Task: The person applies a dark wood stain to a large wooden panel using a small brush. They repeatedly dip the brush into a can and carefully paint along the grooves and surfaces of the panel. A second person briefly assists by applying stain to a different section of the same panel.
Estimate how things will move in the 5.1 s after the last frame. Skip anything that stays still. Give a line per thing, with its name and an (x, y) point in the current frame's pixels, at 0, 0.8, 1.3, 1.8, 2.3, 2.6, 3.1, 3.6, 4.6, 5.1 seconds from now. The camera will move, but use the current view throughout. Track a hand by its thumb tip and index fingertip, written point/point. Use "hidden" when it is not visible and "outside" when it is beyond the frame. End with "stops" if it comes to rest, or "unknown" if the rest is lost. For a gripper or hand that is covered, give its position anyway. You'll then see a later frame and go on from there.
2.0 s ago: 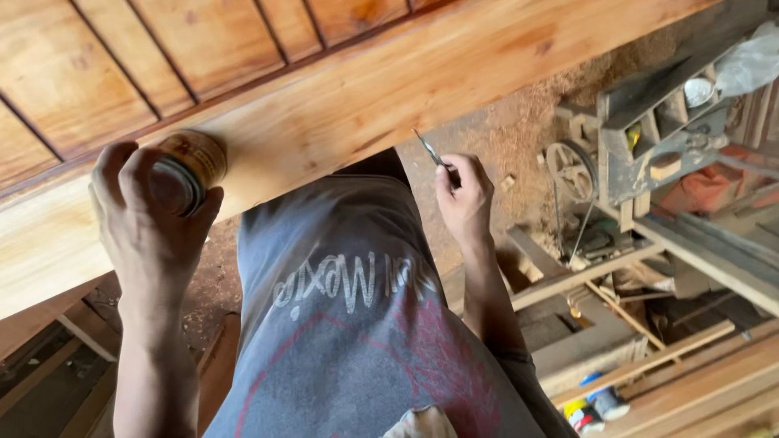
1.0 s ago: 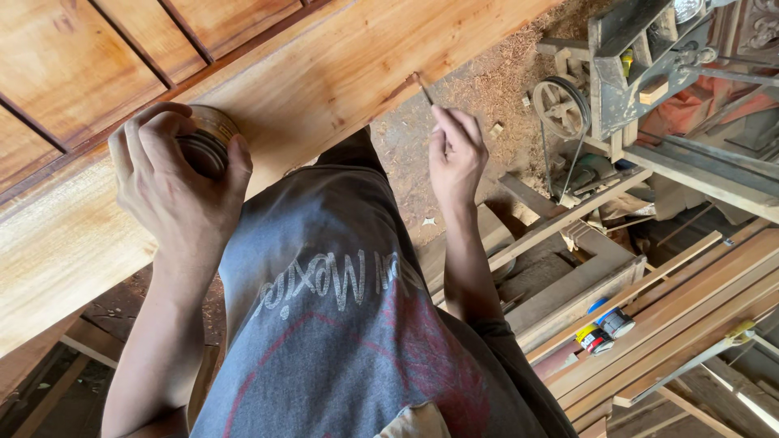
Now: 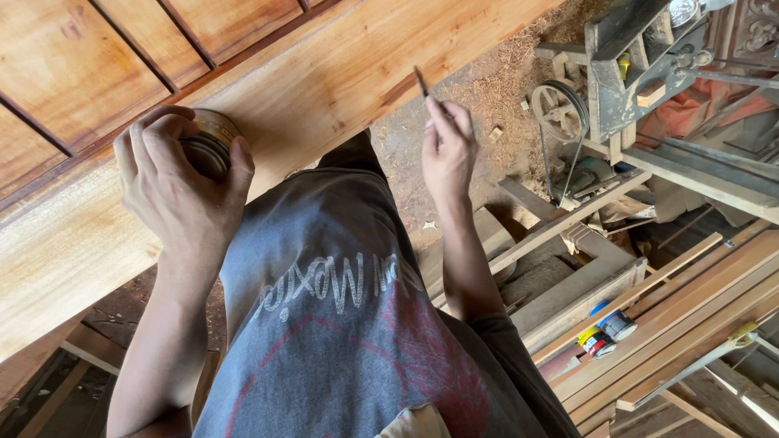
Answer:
small can of wood stain: (212, 137) (213, 139) (209, 144) (212, 140) (209, 143) (210, 142) (207, 143) (204, 148) (187, 193) (211, 155)
round metal can lid: (203, 155) (203, 156) (200, 159) (203, 155) (202, 157) (202, 156) (201, 156) (201, 160) (214, 198) (206, 163)
small brush: (424, 88) (441, 88) (419, 85) (407, 113) (361, 148) (356, 149) (344, 149) (321, 166) (282, 190) (390, 146)
left hand: (232, 145)/(185, 132) (221, 151)/(184, 132) (218, 150)/(182, 133) (215, 154)/(182, 133) (215, 154)/(182, 132) (214, 156)/(181, 131) (220, 145)/(182, 130) (227, 146)/(177, 128) (250, 203)/(197, 164) (238, 151)/(185, 132)
right hand: (428, 125)/(427, 100) (444, 120)/(442, 101) (429, 121)/(425, 101) (413, 142)/(408, 119) (379, 170)/(373, 146) (379, 170)/(374, 149) (366, 179)/(353, 158) (350, 186)/(338, 166) (292, 193)/(282, 179) (399, 167)/(400, 152)

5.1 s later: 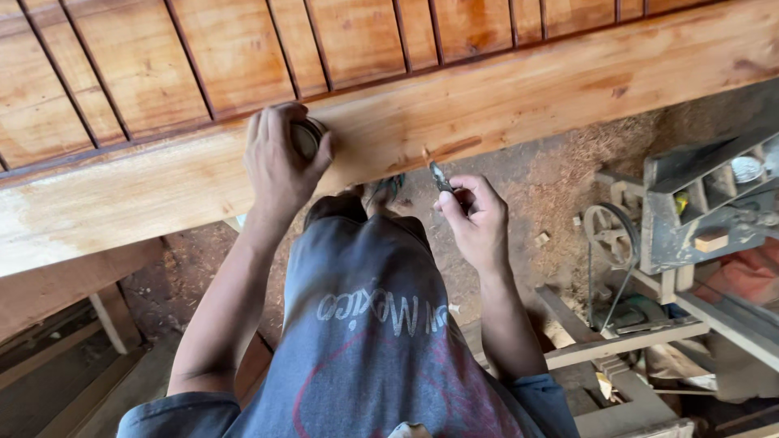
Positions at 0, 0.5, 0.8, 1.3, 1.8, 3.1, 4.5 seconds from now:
small can of wood stain: (309, 135) (319, 141) (315, 147) stops
small brush: (439, 176) (394, 197) (362, 192) (360, 199) (355, 196) (371, 198) (358, 198)
left hand: (327, 140)/(300, 113) (325, 144)/(317, 124) (319, 145)/(320, 131) (317, 148)/(316, 131) (317, 147)/(314, 130) (315, 148)/(307, 126) (313, 149)/(316, 134)
right hand: (442, 195)/(447, 184) (392, 216)/(394, 204) (359, 203)/(363, 192) (354, 205)/(365, 196) (348, 203)/(357, 195) (382, 217)/(376, 200) (347, 196)/(363, 190)

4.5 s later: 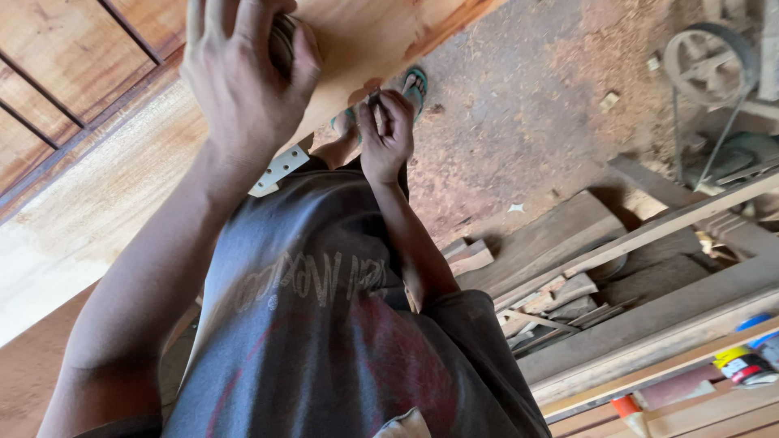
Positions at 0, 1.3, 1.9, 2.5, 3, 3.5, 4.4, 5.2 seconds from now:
small brush: (376, 108) (374, 102) (377, 103) (373, 131) (385, 98) (393, 80) (389, 123) (345, 119)
left hand: (284, 41)/(277, 12) (286, 34)/(277, 10) (292, 35)/(274, 13) (289, 38)/(273, 9) (287, 38)/(263, 2) (282, 41)/outside (288, 44)/(268, 5) (294, 32)/(281, 48)
right hand: (362, 110)/(379, 95) (368, 99)/(382, 90) (368, 111)/(383, 99) (377, 138)/(378, 126) (405, 123)/(394, 105) (409, 110)/(403, 93) (384, 139)/(391, 118) (355, 122)/(361, 112)

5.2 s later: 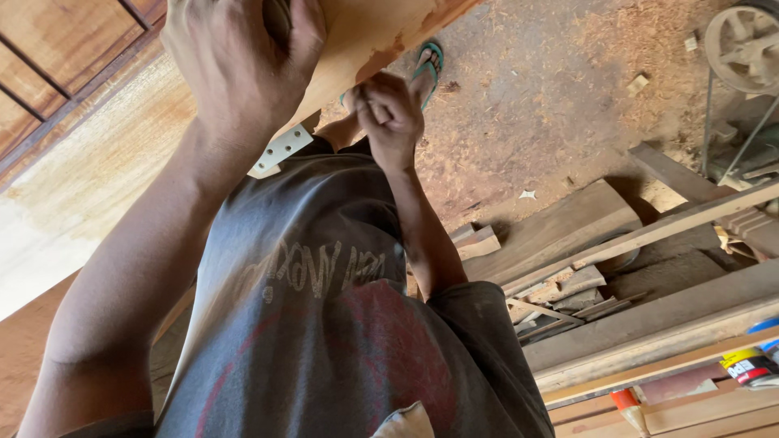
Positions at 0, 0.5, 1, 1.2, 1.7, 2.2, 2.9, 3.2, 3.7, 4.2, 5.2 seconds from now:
small can of wood stain: (280, 17) (284, 15) (303, 28) (305, 29) (283, 17) (271, 48) (140, 108) (133, 98) (129, 95) (121, 92) (120, 70)
round metal can lid: (275, 21) (279, 18) (275, 25) (279, 24) (278, 20) (266, 54) (131, 118) (125, 112) (123, 105) (119, 104) (120, 79)
small brush: (354, 97) (404, 91) (390, 77) (381, 84) (374, 83) (368, 107) (488, 65) (458, 23) (475, 48) outside outside
left hand: outside/(281, 13) (293, 1)/outside outside/(281, 29) outside/(278, 18) (296, 1)/(281, 9) (283, 72)/(259, 3) (164, 121)/(91, 84) (160, 117)/(89, 80) (153, 113)/(91, 73) (154, 103)/(88, 69) (162, 69)/(70, 39)
right hand: (365, 101)/(372, 90) (393, 96)/(406, 78) (381, 82)/(394, 69) (381, 87)/(392, 74) (371, 91)/(376, 82) (372, 121)/(371, 105) (478, 61)/(485, 33) (451, 66)/(454, 38) (484, 83)/(488, 53) (479, 38)/(473, 2) outside

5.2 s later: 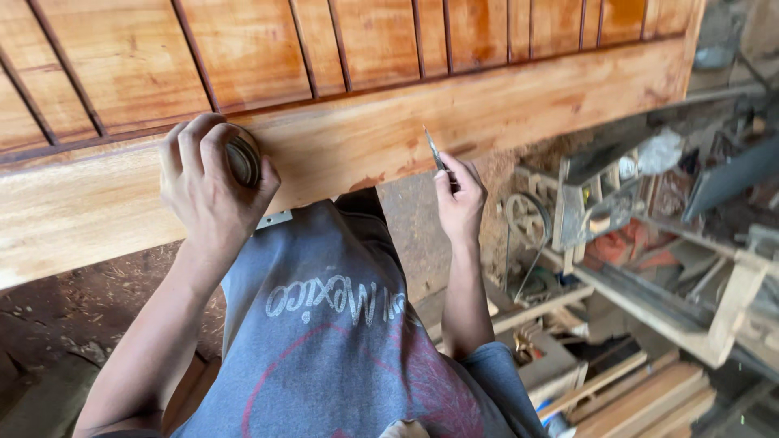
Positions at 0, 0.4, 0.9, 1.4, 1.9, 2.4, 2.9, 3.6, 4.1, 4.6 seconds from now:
small can of wood stain: (241, 155) (268, 168) (281, 195) (281, 193) (278, 197) (163, 282) (57, 365) (74, 317) (86, 304) (90, 299)
round metal can lid: (237, 159) (265, 174) (275, 204) (276, 201) (279, 201) (166, 284) (59, 368) (79, 317) (89, 306) (92, 302)
small brush: (437, 156) (436, 94) (378, 50) outside (374, 42) (321, 143) (137, 193) (7, 80) outside (0, 11)
left hand: (262, 159)/(228, 132) (294, 175)/(241, 150) (299, 180)/(246, 191) (290, 174)/(245, 183) (306, 195)/(244, 188) (209, 282)/(117, 274) (106, 359)/(4, 357) (120, 314)/(25, 296) (126, 296)/(36, 284) (130, 289)/(40, 278)
right hand: (441, 171)/(443, 153) (448, 110)/(442, 91) (398, 57)/(383, 38) outside (392, 56)/(377, 36) (336, 161)/(323, 138) (163, 201)/(140, 183) (57, 100)/(17, 85) (51, 92)/(10, 81) (57, 39)/(18, 21)

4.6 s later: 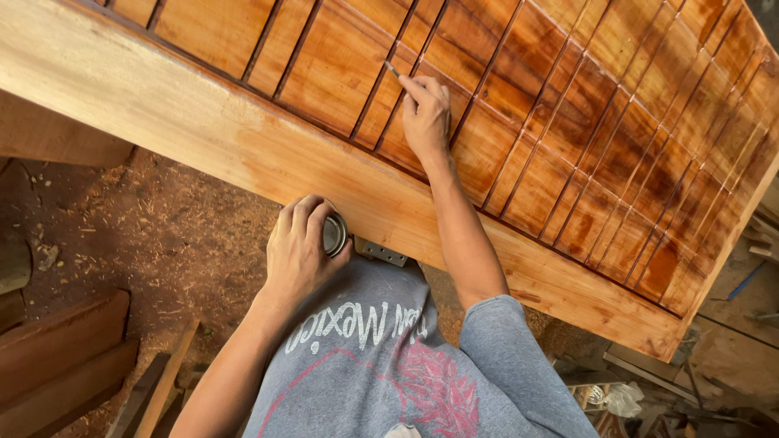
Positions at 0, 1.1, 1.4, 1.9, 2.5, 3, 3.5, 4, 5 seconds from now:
small can of wood stain: (330, 232) (336, 225) (335, 223) (342, 212) (333, 225) (352, 223) (334, 227) stops
round metal can lid: (329, 235) (333, 232) (333, 229) (342, 215) (310, 218) (336, 221) (335, 230) stops
small brush: (396, 73) (463, 52) (452, 76) (429, 128) (389, 220) (382, 231) (343, 85) (336, 87) (321, 105)
left hand: (347, 242)/(329, 203) (352, 241)/(331, 201) (355, 240)/(331, 202) (358, 229)/(345, 185) (319, 228)/(303, 188) (353, 234)/(335, 189) (359, 241)/(351, 207) (358, 240)/(349, 207) (354, 242)/(342, 208)
right hand: (403, 98)/(398, 81) (466, 72)/(462, 63) (465, 89)/(461, 75) (438, 184)/(434, 170) (413, 230)/(407, 214) (399, 236)/(393, 221) (362, 103)/(354, 89) (358, 102)/(349, 87) (331, 119)/(324, 103)

